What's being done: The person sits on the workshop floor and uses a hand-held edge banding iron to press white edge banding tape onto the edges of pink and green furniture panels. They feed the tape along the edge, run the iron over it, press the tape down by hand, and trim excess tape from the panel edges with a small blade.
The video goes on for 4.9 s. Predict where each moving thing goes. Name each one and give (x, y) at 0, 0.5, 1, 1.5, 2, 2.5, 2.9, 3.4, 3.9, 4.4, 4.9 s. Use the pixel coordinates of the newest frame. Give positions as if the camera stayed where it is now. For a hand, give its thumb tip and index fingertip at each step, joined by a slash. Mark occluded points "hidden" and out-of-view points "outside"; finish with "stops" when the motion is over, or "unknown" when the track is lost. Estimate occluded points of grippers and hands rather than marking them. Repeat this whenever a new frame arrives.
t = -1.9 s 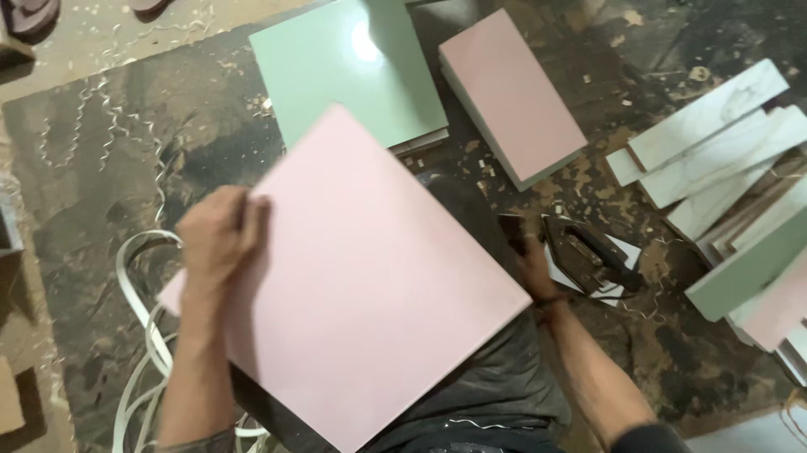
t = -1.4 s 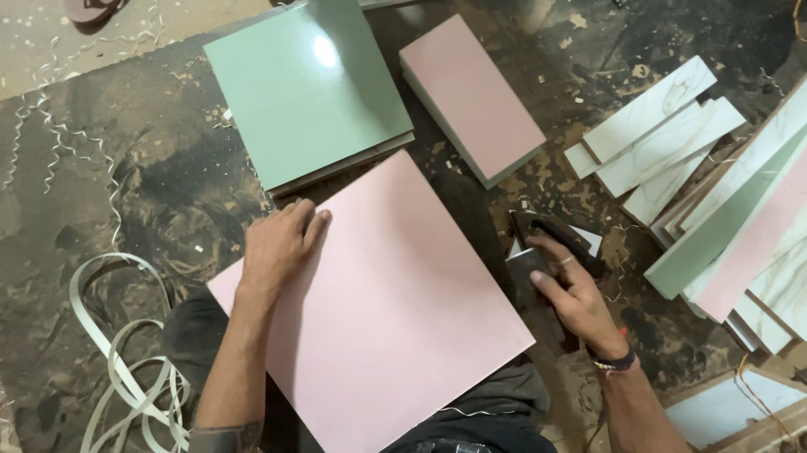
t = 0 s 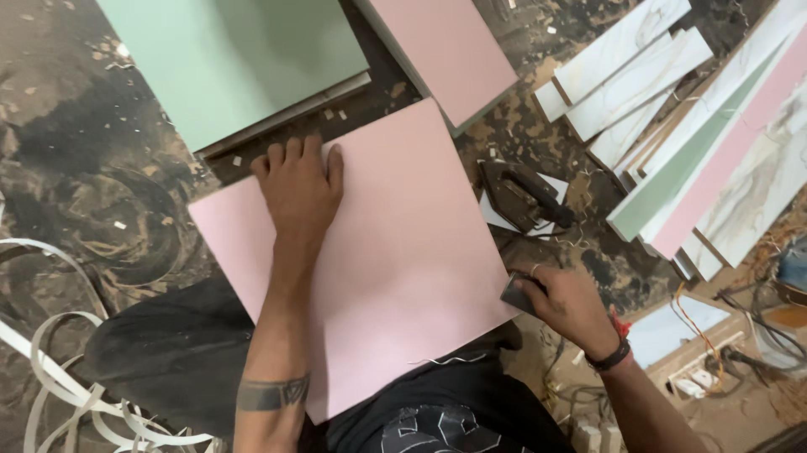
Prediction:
large square pink panel: (357, 258) (371, 248) (385, 249) (387, 249) (382, 244) (343, 241) (339, 248) (371, 252) (364, 256) (365, 256) (352, 256)
flat metal trimming blade: (536, 299) (527, 253) (498, 118) (494, 109) (524, 122) (538, 269) (536, 266) (540, 239) (560, 310) (556, 305) (540, 308)
left hand: (333, 151)/(317, 151) (367, 137)/(350, 137) (370, 133)/(354, 132) (376, 132)/(361, 126) (291, 172)/(254, 174) (355, 105)/(324, 94) (348, 129)/(317, 119) (409, 133)/(383, 118) (385, 142)/(364, 137) (386, 140)/(365, 136) (391, 134)/(366, 133)
right hand: (520, 284)/(514, 268) (505, 230)/(499, 221) (467, 103)/(460, 99) (466, 108)/(457, 103) (487, 123)/(482, 115) (514, 248)/(507, 239) (510, 249)/(508, 245) (487, 223)/(486, 216) (591, 243)/(546, 256) (551, 290)/(545, 277) (521, 285)/(519, 281)

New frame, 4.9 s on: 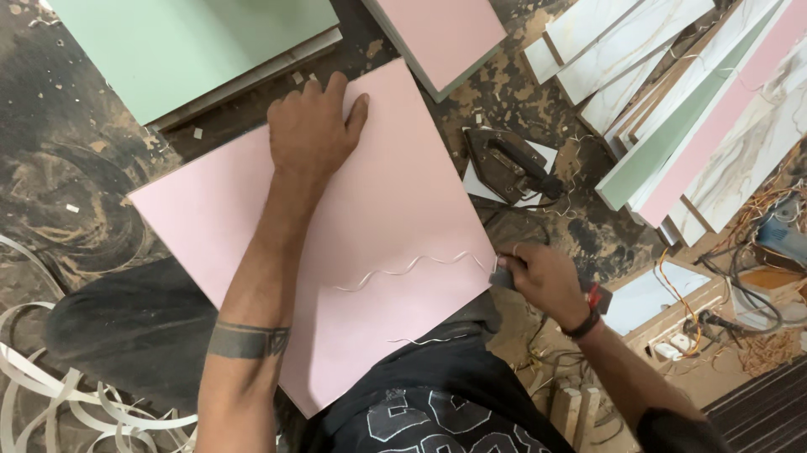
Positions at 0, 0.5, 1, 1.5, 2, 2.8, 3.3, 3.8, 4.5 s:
large square pink panel: (325, 234) (329, 236) (329, 234) (330, 237) (339, 238) (340, 238) (340, 240) (346, 237) (367, 226)
flat metal trimming blade: (523, 282) (519, 286) (523, 289) (513, 261) (485, 189) (479, 193) (472, 177) (453, 95) (482, 80)
left hand: (363, 99)/(334, 98) (364, 104)/(336, 99) (361, 106)/(333, 103) (364, 104)/(337, 100) (365, 104)/(339, 96) (371, 104)/(345, 98) (372, 104)/(345, 99) (377, 106)/(353, 92) (377, 116)/(359, 74)
right hand: (504, 259)/(502, 254) (508, 264)/(505, 254) (506, 264)/(506, 258) (494, 238)/(496, 234) (463, 165)/(460, 160) (465, 172)/(458, 164) (457, 151)/(453, 145) (431, 70)/(427, 67) (446, 70)/(440, 66)

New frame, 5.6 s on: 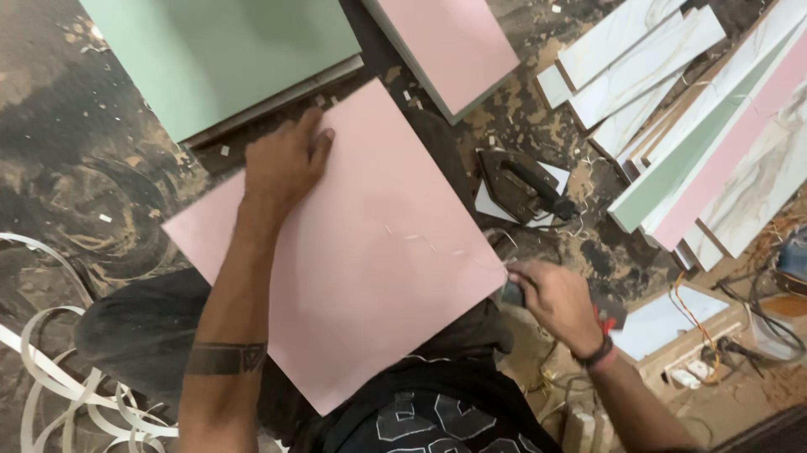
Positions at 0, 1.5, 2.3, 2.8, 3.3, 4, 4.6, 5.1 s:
large square pink panel: (343, 247) (383, 247) (334, 227) (345, 250) (351, 254) (361, 258) (363, 249) (373, 249)
flat metal trimming blade: (536, 298) (492, 98) (526, 249) (502, 212) (434, 88) (427, 36) (420, 60) (521, 278)
left hand: (329, 134)/(319, 111) (357, 152)/(335, 112) (300, 98)/(283, 101) (337, 124)/(316, 114) (339, 123)/(317, 116) (360, 123)/(338, 122) (360, 127)/(329, 124) (340, 140)/(323, 124)
right hand: (516, 276)/(510, 268) (454, 95)/(446, 91) (510, 222)/(507, 212) (492, 197)/(481, 186) (399, 66)/(394, 61) (386, 77)/(383, 85) (384, 32)/(372, 30) (493, 260)/(487, 226)

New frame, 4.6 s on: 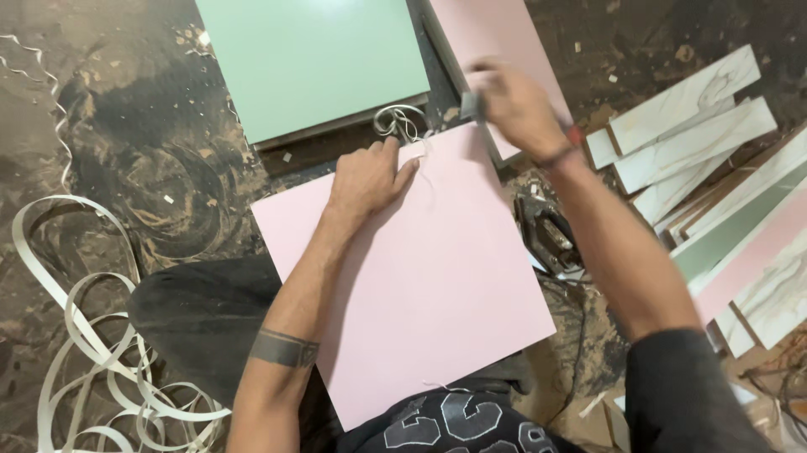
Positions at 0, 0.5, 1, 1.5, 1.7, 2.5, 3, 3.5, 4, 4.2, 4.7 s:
large square pink panel: (403, 271) (412, 275) (435, 259) (777, 239) (801, 275) (799, 279) outside outside outside outside outside
flat metal trimming blade: (492, 111) (548, 327) (548, 332) (619, 330) (629, 283) (625, 282) (741, 383) outside outside outside outside
left hand: (423, 159)/(394, 151) (402, 168)/(389, 150) (309, 230)/(311, 218) (384, 196)/(392, 175) (378, 206)/(386, 187) (473, 238)/(481, 224) (444, 253)/(453, 242) (418, 257)/(422, 251) (397, 267)/(402, 260) (398, 267)/(402, 260) (397, 276)/(401, 268)
right hand: (465, 82)/(453, 79) (523, 304)/(520, 270) (535, 325)/(524, 285) (681, 316)/(674, 300) (693, 279)/(691, 273) (702, 282)/(689, 277) outside outside outside outside outside

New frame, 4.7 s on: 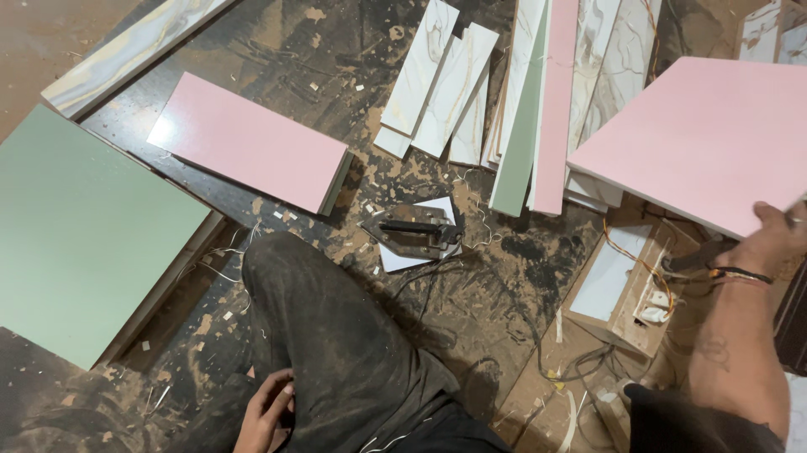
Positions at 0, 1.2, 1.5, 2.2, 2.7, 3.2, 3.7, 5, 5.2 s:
large square pink panel: (706, 141) (585, 131) (585, 129) (585, 106) (597, 112) stops
flat metal trimming blade: (701, 255) hidden hidden hidden (339, 348) (311, 384) (314, 381) stops
long narrow pink strip: (556, 103) (556, 103) (556, 103) (556, 103) (556, 103) (515, 54) (554, 122) (563, 327) (562, 325)
left hand: (297, 375)/(303, 362) (304, 374)/(311, 358) (301, 378)/(307, 365) (298, 377)/(303, 369) (360, 359)/(345, 319) (335, 373)/(324, 351) (337, 370)/(333, 347) (335, 387)/(342, 370) (335, 385)/(342, 368)
right hand: (762, 192)/(791, 171) (636, 184)/(651, 177) (599, 202)/(592, 211) (579, 176)/(582, 176) (385, 246)/(378, 234) (441, 148)/(502, 143) (529, 210)/(502, 190) (529, 436)/(564, 406) (527, 419)/(567, 393)

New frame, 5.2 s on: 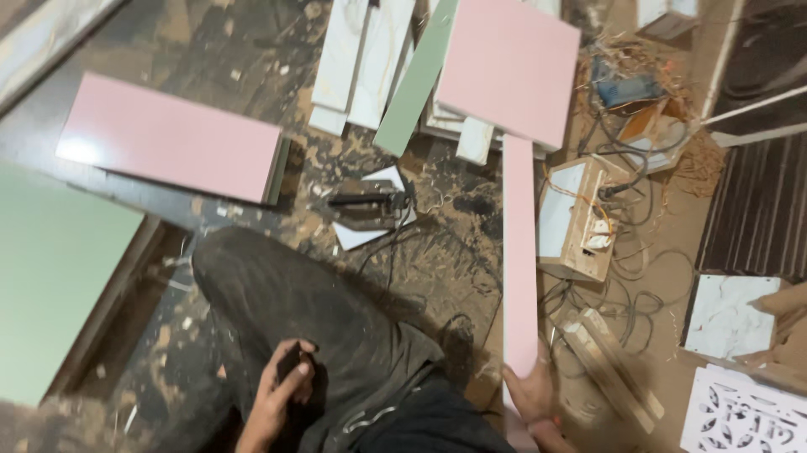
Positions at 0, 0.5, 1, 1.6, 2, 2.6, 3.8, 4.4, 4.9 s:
large square pink panel: (508, 65) (508, 65) (508, 65) (508, 65) (501, 4) (490, 11) (448, 90) stops
flat metal trimming blade: (289, 364) (291, 370) (289, 374) (288, 377) (278, 390) (279, 381) (304, 274) (278, 255) (280, 268)
long narrow pink strip: (520, 271) (527, 256) (523, 202) (518, 161) (518, 171) (518, 171) (518, 171) hidden hidden
left hand: (305, 366)/(311, 349) (308, 372)/(314, 355) (306, 376)/(310, 358) (304, 374)/(307, 354) (297, 381)/(298, 357) (301, 370)/(298, 358) (172, 243)/(176, 239) (190, 165)/(184, 183) (174, 230)/(166, 223)
right hand: (499, 362)/(532, 329) (510, 355)/(544, 323) (494, 257)/(540, 226) (488, 176)/(533, 146) (459, 101)/(487, 70) (433, 115)/(462, 79) (274, 223)/(270, 240) (262, 219)/(258, 239) (258, 224)/(252, 243)

